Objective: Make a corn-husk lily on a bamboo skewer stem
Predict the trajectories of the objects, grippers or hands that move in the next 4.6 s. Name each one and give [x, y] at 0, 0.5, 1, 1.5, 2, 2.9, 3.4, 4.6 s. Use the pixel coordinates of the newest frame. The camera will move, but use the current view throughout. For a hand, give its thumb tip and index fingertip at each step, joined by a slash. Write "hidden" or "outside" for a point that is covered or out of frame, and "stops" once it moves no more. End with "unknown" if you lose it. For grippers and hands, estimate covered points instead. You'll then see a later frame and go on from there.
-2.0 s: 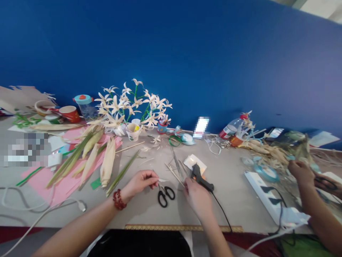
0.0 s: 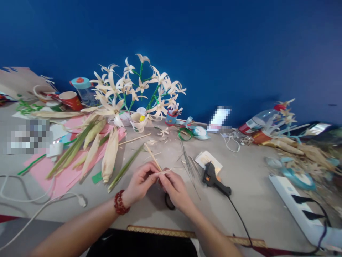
small corn-husk petal: [164, 173] [164, 175] [165, 182] [162, 173] stops
bamboo skewer: [156, 161] [156, 165] [167, 167] [154, 167] [176, 154] [158, 160] [192, 171] [161, 162]
right hand: [162, 175]/[162, 185] [163, 176]/[164, 191] [175, 183]/[178, 202] [163, 175]/[165, 193] [178, 167]/[178, 187] [169, 171]/[169, 187] [187, 176]/[190, 198] [162, 173]/[166, 184]

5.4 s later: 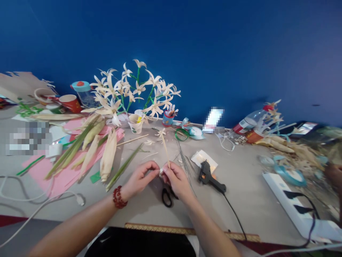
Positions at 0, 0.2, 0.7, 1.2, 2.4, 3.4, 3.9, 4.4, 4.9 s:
small corn-husk petal: [161, 171] [160, 168] [160, 174] [160, 170] [153, 159] [158, 173] [160, 176] [158, 173] [157, 171]
bamboo skewer: [167, 153] [154, 158] [155, 164] [152, 162] [166, 161] [160, 163] stops
left hand: [158, 170]/[158, 173] [156, 168]/[156, 172] [153, 171]/[157, 173] [155, 171]/[157, 173] [149, 162]/[151, 163] [156, 167]/[154, 170] [159, 176]/[158, 178] [159, 173]/[156, 178] [155, 172]/[155, 175]
right hand: [164, 165]/[163, 174] [162, 166]/[161, 180] [166, 171]/[174, 190] [158, 169]/[165, 187] [171, 165]/[174, 175] [161, 175]/[162, 178] [163, 171]/[164, 174] [162, 175]/[159, 174] [160, 172]/[160, 175]

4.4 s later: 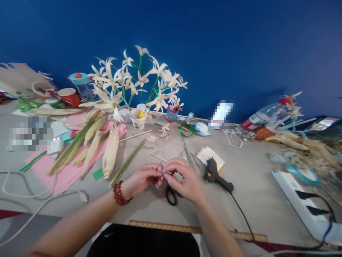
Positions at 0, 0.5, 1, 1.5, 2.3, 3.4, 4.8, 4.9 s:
small corn-husk petal: [163, 173] [161, 170] [166, 169] [170, 171] [163, 171] [166, 170] [162, 168] [160, 167]
left hand: [163, 172]/[161, 177] [159, 171]/[159, 174] [158, 167]/[160, 170] [154, 167]/[154, 174] [158, 171]/[161, 174] [157, 169]/[157, 175] stops
right hand: [167, 175]/[164, 174] [164, 171]/[165, 174] [172, 169]/[172, 173] [172, 171]/[172, 175] [167, 171]/[167, 175] [172, 170]/[171, 174] [171, 168]/[169, 170] [173, 167]/[170, 167]

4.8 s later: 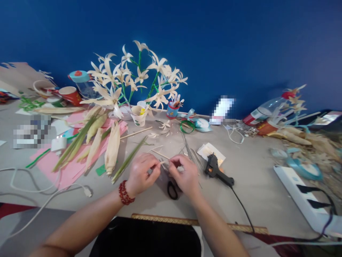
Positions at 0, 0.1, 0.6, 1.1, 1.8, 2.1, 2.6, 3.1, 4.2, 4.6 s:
left hand: [159, 165]/[158, 171] [158, 165]/[157, 170] [160, 166]/[158, 172] [158, 165]/[157, 171] [158, 165]/[157, 171] [157, 164]/[156, 170] [159, 165]/[163, 165] [160, 163]/[160, 171] [164, 169]/[162, 171] [164, 168]/[161, 170]
right hand: [172, 163]/[171, 166] [174, 163]/[171, 162] [174, 161]/[172, 163] [174, 160]/[172, 163] [167, 164]/[165, 165] [172, 161]/[170, 165] [169, 164]/[166, 163] [170, 169]/[165, 169] [166, 173]/[168, 179] [166, 172]/[168, 177]

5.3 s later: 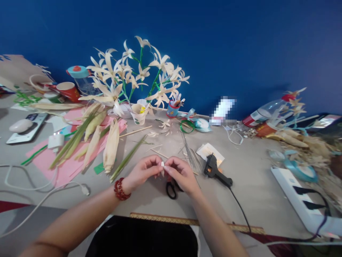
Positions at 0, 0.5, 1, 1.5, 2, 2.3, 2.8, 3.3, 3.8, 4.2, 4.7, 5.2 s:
left hand: [165, 167]/[160, 169] [162, 164]/[162, 165] [164, 166]/[162, 167] [162, 160]/[159, 160] [163, 164]/[161, 166] [161, 162]/[160, 164] [163, 163]/[164, 164] [159, 163]/[158, 166] [161, 164]/[164, 162] [156, 160]/[156, 164] [161, 165]/[164, 167] [160, 158]/[162, 167]
right hand: [165, 167]/[166, 169] [168, 167]/[166, 169] [167, 167]/[168, 170] [172, 164]/[173, 167] [169, 167]/[169, 169] [170, 163]/[170, 167] [168, 165]/[168, 168] [168, 165]/[167, 169] [168, 166]/[168, 170] [171, 166]/[170, 171] [168, 167]/[168, 171] [171, 169]/[165, 168]

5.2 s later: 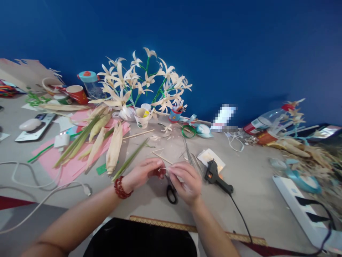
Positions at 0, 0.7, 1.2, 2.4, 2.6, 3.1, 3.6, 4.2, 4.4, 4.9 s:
small corn-husk petal: [165, 168] [165, 172] [175, 170] [164, 169] [164, 169] [164, 169] [163, 168] [166, 169] [164, 167] [162, 166]
left hand: [162, 161]/[164, 170] [164, 166]/[163, 173] [160, 167]/[158, 172] [161, 170]/[163, 171] [158, 165]/[159, 166] [163, 169]/[164, 174] [163, 171]/[164, 172] [163, 168]/[163, 170] [162, 169]/[162, 174] [158, 168]/[157, 174]
right hand: [172, 173]/[167, 172] [170, 167]/[171, 172] [175, 163]/[177, 169] [167, 172]/[167, 175] [169, 172]/[169, 176] [167, 172]/[168, 177] [169, 172]/[169, 176] [170, 170]/[169, 173] [166, 170]/[166, 173] [173, 168]/[172, 167]

